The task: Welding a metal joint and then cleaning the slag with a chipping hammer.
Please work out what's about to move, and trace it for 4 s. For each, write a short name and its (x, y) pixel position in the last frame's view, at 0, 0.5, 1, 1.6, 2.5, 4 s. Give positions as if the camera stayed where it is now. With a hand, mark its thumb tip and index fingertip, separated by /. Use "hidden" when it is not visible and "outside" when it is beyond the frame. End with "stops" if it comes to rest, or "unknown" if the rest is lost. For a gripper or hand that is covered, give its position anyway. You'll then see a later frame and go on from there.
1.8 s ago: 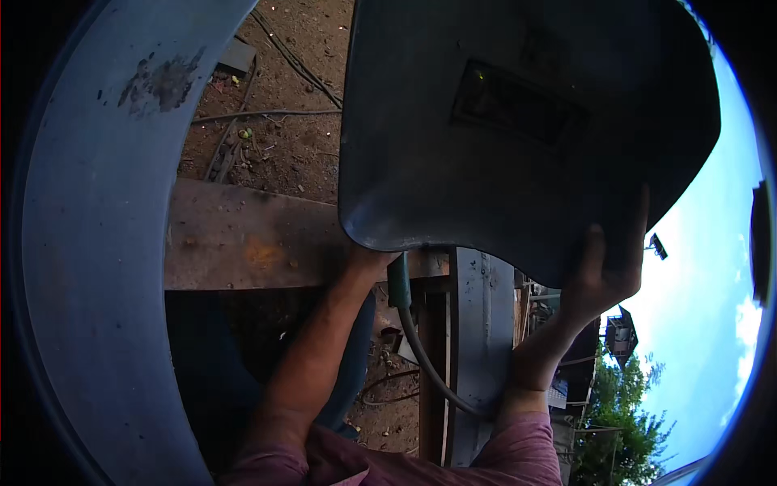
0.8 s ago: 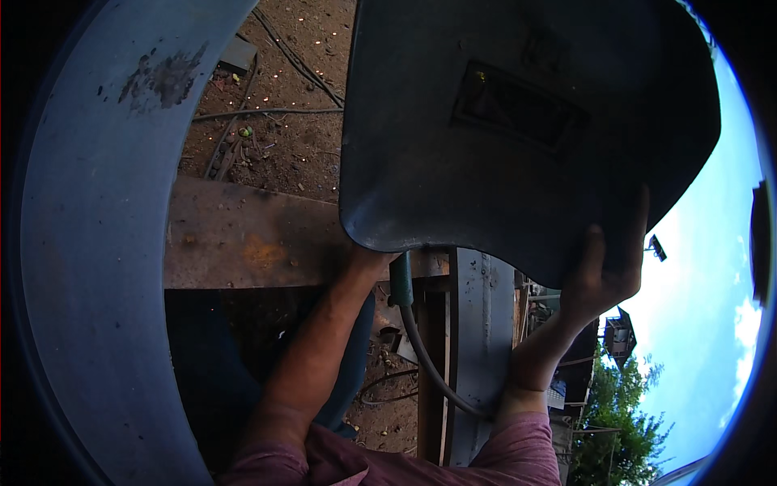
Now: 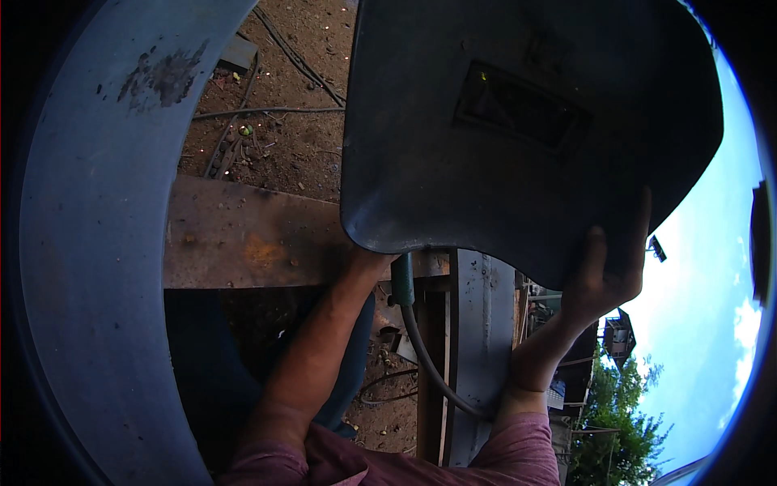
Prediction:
black handheld welding shield: (528, 122) (530, 122) (658, 160) (661, 168) (508, 136) (552, 133)
electrode holder with green grip, rod and cable: (402, 277) (403, 277) (391, 165) (401, 170) (412, 281) (386, 150)
left hand: (413, 222)/(401, 182) (420, 223)/(407, 182) (413, 180)/(397, 169) (422, 187)/(408, 174) (400, 210)/(387, 175) (425, 179)/(407, 157)

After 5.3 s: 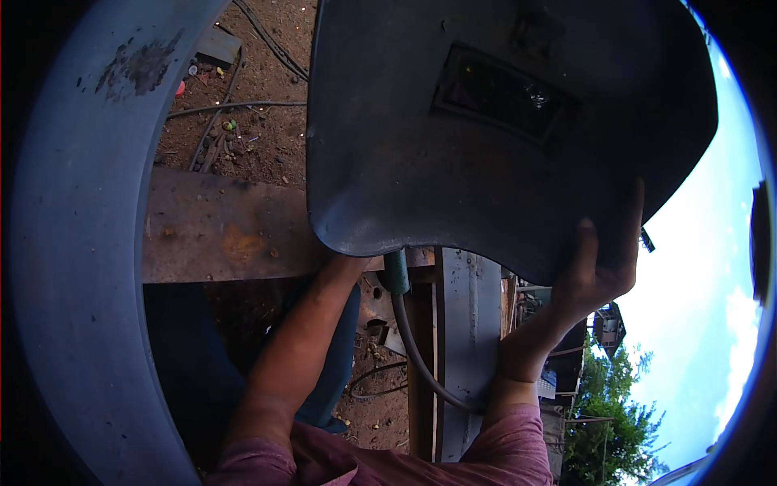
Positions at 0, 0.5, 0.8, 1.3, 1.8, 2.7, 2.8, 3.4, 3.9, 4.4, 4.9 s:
black handheld welding shield: (507, 118) (504, 116) (581, 119) (609, 126) (507, 117) (501, 114) (559, 116) (663, 171) (551, 120) (675, 186) (669, 178)
electrode holder with green grip, rod and cable: (396, 271) (395, 271) (379, 158) (390, 159) (397, 271) (395, 269) (374, 146) (390, 162) (368, 143) (391, 163) (395, 162)
left hand: (393, 208)/(385, 170) (394, 194)/(388, 166) (403, 168)/(392, 161) (413, 176)/(402, 166) (407, 195)/(384, 172) (412, 194)/(388, 174) (411, 184)/(392, 167) (414, 175)/(402, 170) (397, 167)/(385, 155) (412, 179)/(399, 166) (418, 182)/(403, 167)
right hand: (593, 222)/(634, 185) (588, 221)/(631, 180) (624, 227)/(665, 199) (636, 233)/(671, 210) (592, 222)/(635, 179) (586, 217)/(625, 178) (611, 223)/(654, 190) (658, 260)/(690, 249) (617, 228)/(660, 195) (661, 264)/(689, 253) (662, 260)/(689, 249)

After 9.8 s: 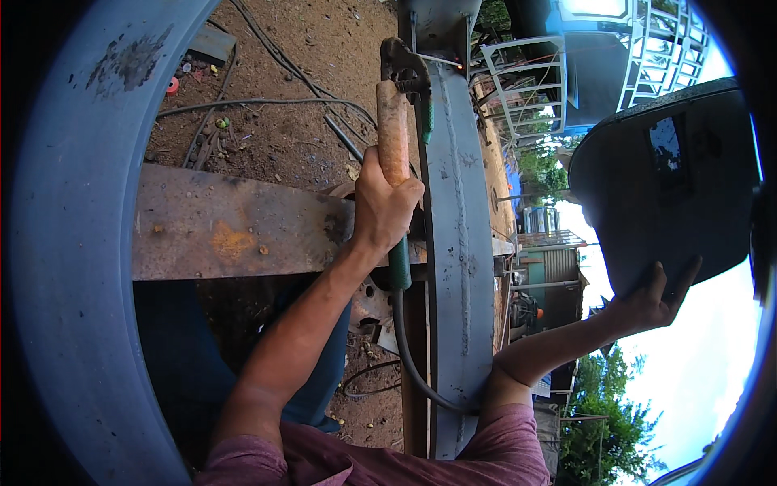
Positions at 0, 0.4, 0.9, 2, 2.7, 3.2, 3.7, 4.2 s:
black handheld welding shield: (665, 177) (665, 174) (662, 171) (659, 166) (656, 163) (633, 144) stops
right hand: (663, 266)/(689, 256) (663, 264)/(689, 254) (661, 264)/(691, 253) (659, 263)/(691, 250) (657, 262)/(691, 250) (650, 249)/(687, 232) stops

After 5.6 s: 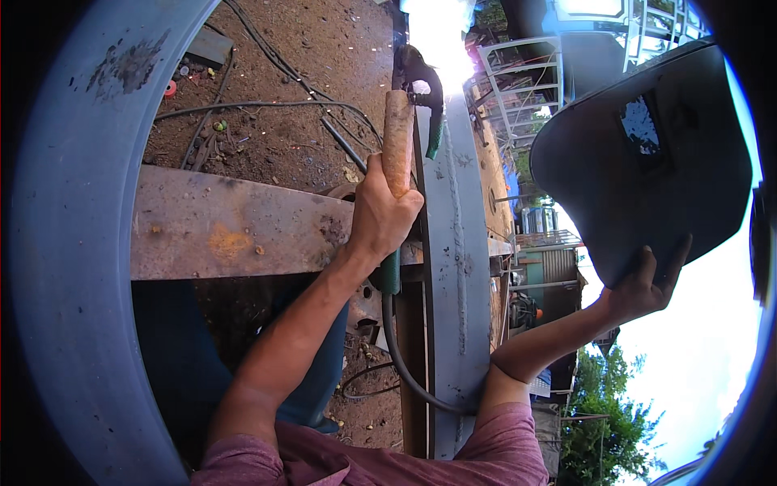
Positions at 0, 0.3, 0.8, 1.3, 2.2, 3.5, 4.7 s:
black handheld welding shield: (643, 152) (632, 147) (651, 159) (641, 149) (649, 159) (612, 132) (664, 180)
electrode holder with green grip, rod and cable: (397, 170) (395, 172) (392, 169) (397, 169) (389, 166) (400, 167) (355, 159)
left hand: (411, 192)/(400, 170) (411, 191)/(399, 170) (409, 188)/(397, 168) (413, 190)/(401, 170) (408, 185)/(394, 166) (411, 188)/(398, 165) (386, 176)/(373, 160)
right hand: (649, 251)/(683, 237) (645, 246)/(679, 229) (649, 255)/(683, 240) (647, 251)/(681, 235) (652, 252)/(685, 240) (636, 237)/(672, 212) (637, 241)/(638, 231)

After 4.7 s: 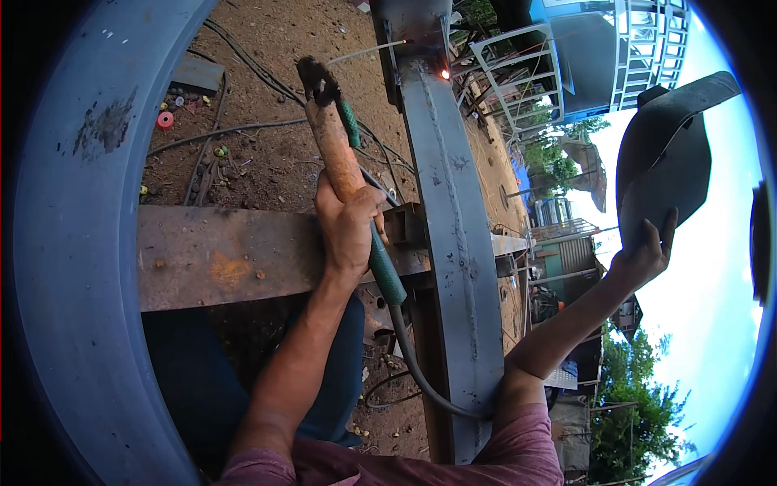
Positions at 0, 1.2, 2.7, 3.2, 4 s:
black handheld welding shield: (668, 158) hidden (576, 277) (500, 236) (591, 274)
electrode holder with green grip, rod and cable: (345, 176) (342, 183) (340, 182) (319, 195) (593, 249)
left hand: (377, 190)/(364, 174) (341, 186)/(356, 169) (344, 179)/(357, 168) (323, 199)/(336, 185) (600, 272)/(591, 248)
right hand: (646, 226)/(647, 216) (606, 219)/(611, 210) (577, 306)/(585, 293) (513, 265)/(513, 258) (595, 313)/(576, 274)

